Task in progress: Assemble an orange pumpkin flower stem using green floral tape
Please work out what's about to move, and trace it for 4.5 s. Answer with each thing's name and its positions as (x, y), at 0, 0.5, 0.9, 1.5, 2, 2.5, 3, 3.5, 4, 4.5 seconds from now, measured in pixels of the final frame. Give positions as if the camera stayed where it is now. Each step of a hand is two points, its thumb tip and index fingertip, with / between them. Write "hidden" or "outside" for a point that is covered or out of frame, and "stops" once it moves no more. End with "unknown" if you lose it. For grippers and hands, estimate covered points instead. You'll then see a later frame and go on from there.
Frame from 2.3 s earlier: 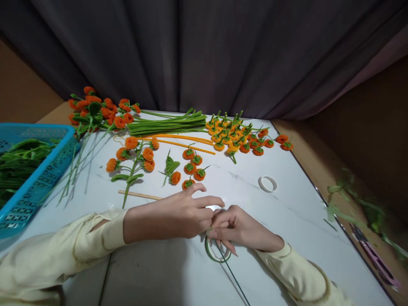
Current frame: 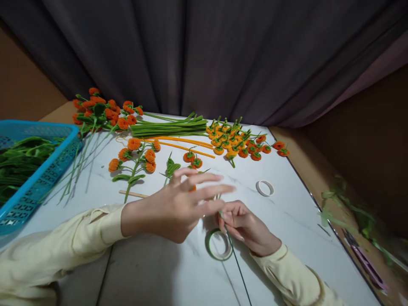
wire flower stem with orange bloom and green bud: (223, 221) (214, 224) (208, 228) (209, 231) (206, 234) (207, 234) (211, 239) stops
green floral tape roll: (219, 245) (215, 246) (212, 248) (215, 249) (212, 250) (213, 248) (216, 249) (212, 257) stops
orange flower head with green calyx: (191, 187) (189, 201) (187, 216) stops
left hand: (204, 209)/(221, 208) (219, 208)/(206, 214) (213, 220)/(202, 219) (210, 227)/(199, 228) (200, 227)/(192, 233) (201, 226)/(193, 234) (208, 233)/(201, 234) (212, 230)/(211, 235) (212, 230)/(212, 235) (213, 228)/(208, 235)
right hand: (220, 215)/(220, 230) (210, 221)/(213, 235) (203, 226)/(207, 239) (205, 225)/(205, 240) (204, 231)/(205, 246) (211, 231)/(212, 246) (209, 234)/(212, 245) (214, 233)/(215, 244) (217, 231)/(215, 242) (238, 231)/(205, 249)

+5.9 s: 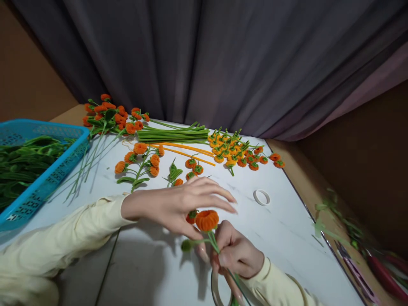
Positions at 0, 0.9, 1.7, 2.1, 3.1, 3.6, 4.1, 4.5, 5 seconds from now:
wire flower stem with orange bloom and green bud: (217, 249) (212, 220) (218, 221) (217, 221) (213, 223) (212, 228) (216, 223) (212, 232) (211, 232)
green floral tape roll: (221, 289) (220, 250) (221, 241) (218, 243) (219, 245) (220, 246) (221, 244) (218, 253) (217, 253)
left hand: (207, 239)/(234, 222) (204, 218)/(217, 198) (218, 220)/(209, 220) (220, 208)/(200, 223) (223, 199)/(227, 199) (235, 200)/(230, 204) (194, 214)/(211, 211) (201, 209)/(209, 218) (209, 221)/(212, 222)
right hand: (216, 255)/(210, 273) (209, 221)/(211, 229) (211, 228)/(219, 233) (214, 219)/(206, 226) (212, 225)/(206, 234) (211, 232)/(207, 242) (215, 228)/(210, 236) (212, 237)/(206, 244) (209, 237)/(202, 246)

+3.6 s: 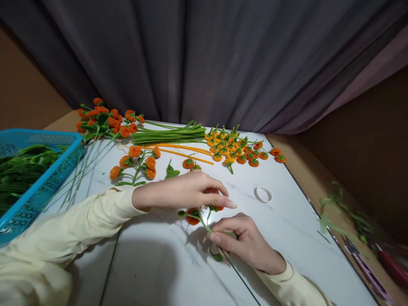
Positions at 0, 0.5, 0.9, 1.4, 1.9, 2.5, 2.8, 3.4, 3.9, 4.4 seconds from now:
wire flower stem with orange bloom and green bud: (210, 231) (214, 226) (210, 235) (208, 236) (207, 238) (206, 238) (204, 241) (202, 240) (208, 227) (207, 229)
green floral tape roll: (218, 250) (219, 248) (217, 257) (215, 257) (214, 260) (212, 261) (210, 264) (208, 264) (213, 251) (212, 252)
left hand: (231, 201)/(228, 205) (189, 217)/(208, 213) (196, 211)/(205, 220) (206, 224)/(209, 225) (219, 228)/(220, 223) (211, 219)/(218, 208) (209, 214)/(219, 210) (211, 211)/(216, 210) (204, 206)/(209, 202) (206, 226)/(200, 227)
right hand: (209, 235)/(205, 245) (212, 231)/(208, 240) (209, 241)/(204, 248) (207, 241)/(200, 250) (206, 241)/(199, 252) (205, 242)/(201, 253) (204, 246)/(202, 259) (201, 244)/(200, 260) (207, 230)/(203, 241) (206, 232)/(204, 242)

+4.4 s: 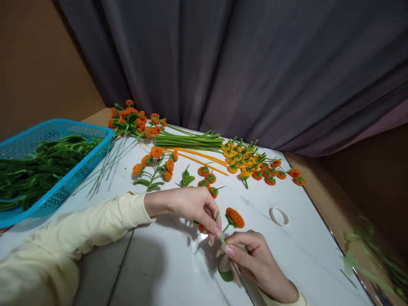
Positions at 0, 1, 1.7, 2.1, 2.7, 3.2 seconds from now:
wire flower stem with orange bloom and green bud: (224, 242) (237, 256) (223, 244) (219, 240) (222, 241) (220, 232)
green floral tape roll: (226, 268) (236, 283) (234, 264) (231, 268) (234, 271) (225, 269)
left hand: (227, 240)/(217, 239) (223, 226)/(232, 228) (233, 248)/(218, 239) (228, 241)/(213, 235) (233, 243)/(214, 236) (226, 225)/(217, 229)
right hand: (222, 246)/(217, 255) (231, 254)/(222, 267) (218, 252)/(220, 260) (217, 241)/(212, 255) (219, 238)/(226, 262) (219, 232)/(210, 245)

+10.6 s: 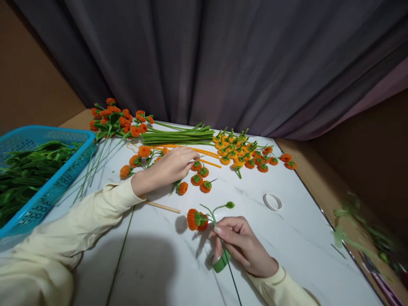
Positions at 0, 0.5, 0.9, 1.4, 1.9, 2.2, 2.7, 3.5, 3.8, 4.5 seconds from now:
wire flower stem with orange bloom and green bud: (215, 225) (223, 222) (223, 224) (223, 223) (226, 233) (226, 234) (226, 235) (223, 236) (221, 235) (215, 228)
orange flower head with green calyx: (197, 179) (197, 179) (197, 179) (198, 180) (240, 224) (233, 210) (231, 207) (228, 209) (227, 209) (228, 212)
left hand: (192, 161)/(199, 162) (188, 164)/(198, 162) (192, 170)/(196, 172) (205, 179)/(205, 185) (230, 229)/(239, 231) (225, 227)/(227, 228) (224, 229)/(227, 220) (220, 225)/(226, 235) unknown
right hand: (215, 226)/(208, 238) (221, 218)/(215, 231) (223, 224)/(217, 236) (221, 224)/(214, 235) (220, 220)/(220, 241) (221, 216)/(224, 239) (219, 221)/(213, 231) (219, 220)/(211, 233) (217, 218)/(213, 234) (216, 225)/(207, 237)

